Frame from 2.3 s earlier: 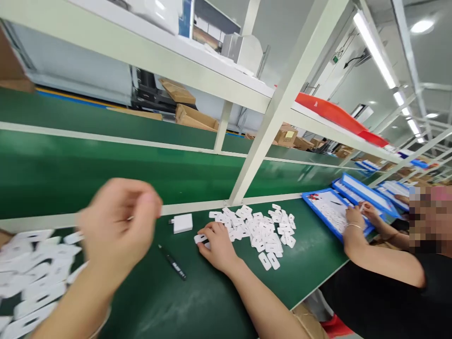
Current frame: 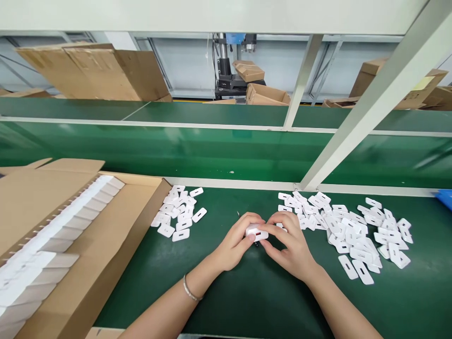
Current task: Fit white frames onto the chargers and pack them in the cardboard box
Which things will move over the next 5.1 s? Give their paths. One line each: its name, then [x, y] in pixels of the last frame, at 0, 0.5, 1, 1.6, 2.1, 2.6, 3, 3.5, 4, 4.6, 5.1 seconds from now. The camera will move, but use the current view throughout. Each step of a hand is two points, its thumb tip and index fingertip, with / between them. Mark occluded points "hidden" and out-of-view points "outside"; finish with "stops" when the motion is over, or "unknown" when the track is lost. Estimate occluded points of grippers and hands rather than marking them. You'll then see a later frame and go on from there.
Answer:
white charger: [252, 232] [257, 234] [255, 237] [261, 234] [262, 232] [261, 233] [261, 237] [261, 233] [259, 235] [259, 233] [261, 227]
left hand: [256, 233]/[265, 225] [258, 235]/[267, 228] [253, 241]/[267, 229] [258, 234]/[268, 225] [253, 234]/[267, 223] [256, 236]/[270, 229] [251, 240]/[271, 230] [258, 238]/[270, 228] [253, 238]/[269, 232] [258, 239]/[266, 227] [242, 218]/[257, 203]
right hand: [264, 236]/[256, 229] [266, 233]/[258, 230] [266, 231]/[255, 229] [268, 229]/[260, 225] [264, 231]/[260, 224] [265, 232]/[260, 226] [267, 234]/[262, 227] [265, 233]/[260, 225] [260, 236]/[267, 236] [264, 230]/[266, 236] [261, 236]/[264, 225]

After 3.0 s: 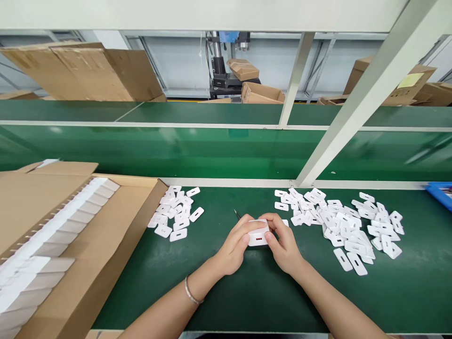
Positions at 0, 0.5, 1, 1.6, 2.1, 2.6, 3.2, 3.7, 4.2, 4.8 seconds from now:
white charger: [258, 233] [257, 229] [255, 231] [256, 230] [258, 224] [241, 212] [94, 201] [60, 244] [52, 249] [62, 253]
left hand: [248, 236]/[267, 225] [254, 234]/[266, 224] [250, 234]/[265, 228] [254, 235]/[262, 224] [239, 215]/[253, 200] [241, 208]/[242, 191] [124, 193]/[123, 185] [82, 233]/[83, 228] [74, 230]/[71, 232] [208, 178]/[214, 160]
right hand: [263, 230]/[258, 224] [261, 229]/[256, 221] [257, 232]/[263, 232] [260, 226]/[263, 233] [257, 233]/[260, 221] [264, 223]/[264, 201] [276, 210]/[274, 202] [276, 208]/[277, 200] stops

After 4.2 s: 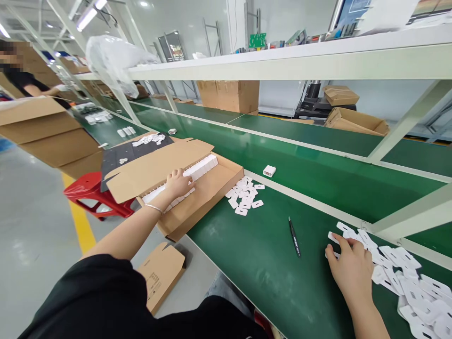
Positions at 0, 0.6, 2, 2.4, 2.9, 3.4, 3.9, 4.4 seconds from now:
white charger: [269, 171] [269, 171] [306, 235] [305, 234] [305, 233] [305, 233] [307, 237] [307, 238]
white plastic frame: hidden [333, 239] [330, 236] [329, 239] [307, 242] [307, 244] [305, 245] [306, 248]
left hand: [195, 181]/[193, 182] [273, 185]/[282, 173] [300, 229]/[310, 236] [300, 231]/[308, 237] [300, 230]/[310, 235] [302, 235]/[312, 236] [302, 238]/[312, 238] [303, 240]/[313, 240]
right hand: [332, 243]/[334, 235] [334, 241]/[335, 235] [331, 240]/[333, 237] [328, 243]/[330, 237] [308, 247]/[306, 236] [308, 249]/[306, 235] [315, 243]/[304, 235] [315, 243]/[304, 238]

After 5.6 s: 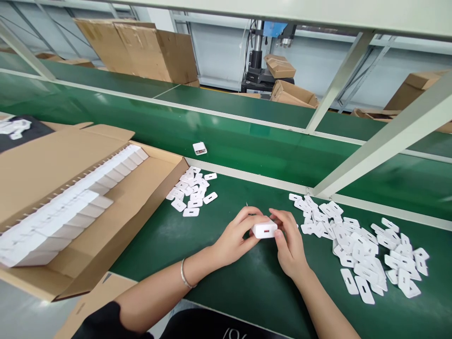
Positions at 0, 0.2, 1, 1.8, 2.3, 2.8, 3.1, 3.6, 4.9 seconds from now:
white charger: [264, 229] [259, 222] [258, 231] [267, 235] [254, 222] [230, 191] [230, 198] [235, 215] [213, 217]
white plastic frame: [267, 231] [264, 222] [268, 228] [289, 222] [276, 222] stops
green circuit board: hidden hidden hidden hidden hidden hidden [239, 194] [237, 194] outside
left hand: [262, 231]/[270, 221] [264, 229]/[266, 218] [266, 235]/[266, 234] [267, 238]/[275, 229] [259, 223]/[255, 218] [231, 194]/[229, 183] [233, 197]/[235, 190] [237, 212]/[241, 213] outside
right hand: [277, 228]/[268, 212] [270, 226]/[265, 214] [266, 227]/[262, 223] [297, 217]/[284, 216] [272, 219]/[272, 217] [273, 222]/[272, 217] [272, 222]/[272, 219] stops

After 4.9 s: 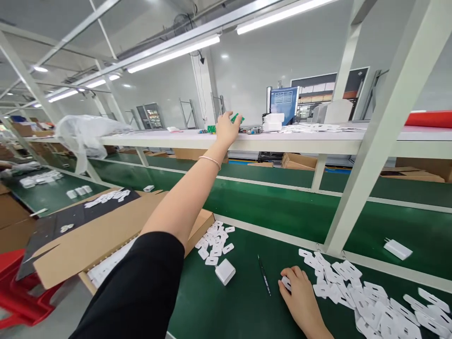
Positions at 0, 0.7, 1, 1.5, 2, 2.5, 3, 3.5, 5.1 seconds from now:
white charger: [225, 272] [225, 272] [225, 272] [227, 276] [207, 271] [190, 267] [190, 267] [190, 267] hidden
white plastic frame: [287, 282] [287, 280] [288, 279] [288, 279] [287, 282] [296, 275] [296, 275] [296, 276] [285, 279]
left hand: [236, 117]/[233, 115] [222, 232]/[225, 229] [222, 251]/[227, 250] [230, 286]/[234, 272] [204, 266]/[208, 256] [234, 242]/[231, 232] [236, 233]/[229, 223] [238, 239]/[234, 229] [247, 213]/[242, 209]
right hand: [282, 279]/[280, 280] [279, 274]/[280, 273] [279, 272]/[281, 271] [279, 273]/[281, 273] [279, 275]/[281, 274] [286, 271]/[290, 260] [287, 272]/[289, 265] [285, 273]/[288, 267] [287, 284]/[288, 278]

